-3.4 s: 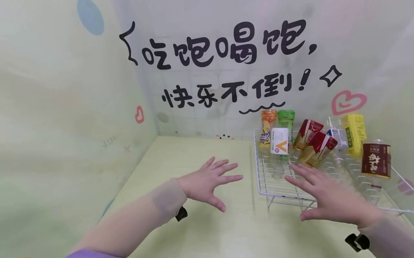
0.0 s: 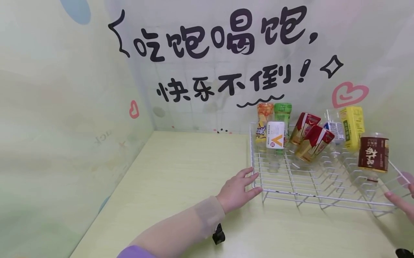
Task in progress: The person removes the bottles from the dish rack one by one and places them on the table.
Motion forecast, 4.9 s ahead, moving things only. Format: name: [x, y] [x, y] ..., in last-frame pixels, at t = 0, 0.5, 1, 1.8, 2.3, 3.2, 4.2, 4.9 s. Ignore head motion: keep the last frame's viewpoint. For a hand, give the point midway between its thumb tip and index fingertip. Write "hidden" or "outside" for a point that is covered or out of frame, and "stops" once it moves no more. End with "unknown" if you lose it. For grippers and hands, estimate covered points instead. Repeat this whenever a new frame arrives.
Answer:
white wire dish rack: [322, 172] [322, 173] [315, 173] [300, 171] [290, 171] [272, 169] [258, 169] [255, 169]
left hand: [254, 180] [254, 181] [249, 181] [234, 181] [225, 180] [205, 179] [188, 178] [185, 179]

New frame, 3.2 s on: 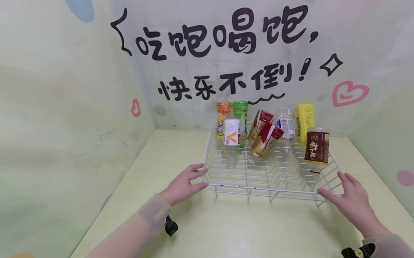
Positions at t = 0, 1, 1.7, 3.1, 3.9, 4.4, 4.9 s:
white wire dish rack: [268, 166] [254, 166] [252, 167] [253, 170] stops
left hand: [202, 176] [185, 175] [182, 176] [183, 182] stops
right hand: [324, 179] [310, 179] [310, 180] [314, 184] [314, 171] [309, 154] [303, 147]

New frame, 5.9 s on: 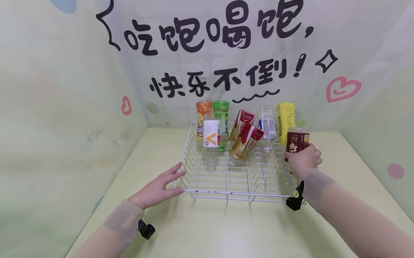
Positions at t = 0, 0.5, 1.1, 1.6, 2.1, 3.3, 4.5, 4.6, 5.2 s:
bottle with dark brown label: [297, 148] [300, 145] [303, 137] [295, 133] [278, 134] [241, 144] [233, 145] [230, 144] [206, 133]
right hand: [291, 149] [294, 146] [297, 136] [289, 133] [275, 137] [237, 145] [231, 147] [233, 147] [259, 146]

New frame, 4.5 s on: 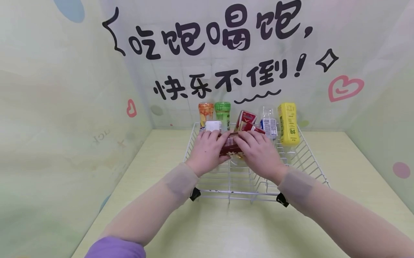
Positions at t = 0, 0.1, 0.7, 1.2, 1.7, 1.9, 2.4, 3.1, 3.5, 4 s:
bottle with dark brown label: [233, 144] [230, 144] [205, 133] [179, 124] [162, 128] [158, 130] [161, 137] [168, 144] stops
left hand: [224, 145] [221, 144] [198, 136] [174, 128] [157, 131] [154, 134] [160, 141] [165, 148] stops
right hand: [231, 147] [233, 147] [259, 145] [278, 151] [287, 156] [290, 158] [295, 162] [301, 172] [307, 180] [307, 185]

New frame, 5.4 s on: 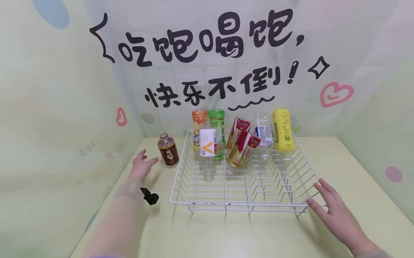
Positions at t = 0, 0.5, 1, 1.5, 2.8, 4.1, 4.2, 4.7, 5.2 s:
bottle with red and gold label: [244, 150] [244, 150] [244, 150] [244, 150] [244, 150] [245, 150] [245, 150] [245, 148] [247, 138]
left hand: [145, 153] [128, 141] [158, 125] [190, 122] [234, 150] [235, 153] [235, 154] [235, 152] [236, 144]

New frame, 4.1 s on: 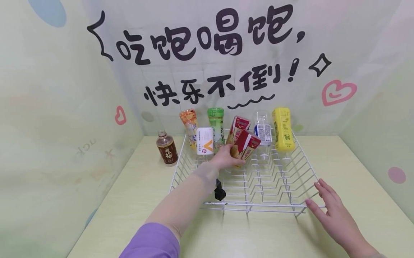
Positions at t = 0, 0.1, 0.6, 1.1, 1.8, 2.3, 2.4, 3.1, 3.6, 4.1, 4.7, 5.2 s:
bottle with red and gold label: [244, 149] [244, 149] [244, 147] [245, 137] [236, 139] [235, 146] [234, 146] [233, 151] [234, 151] [237, 149] [250, 142] [283, 128]
left hand: [233, 153] [233, 153] [234, 151] [234, 143] [225, 143] [223, 146] [222, 147] [221, 151] [223, 151] [218, 153] [192, 173] [178, 187]

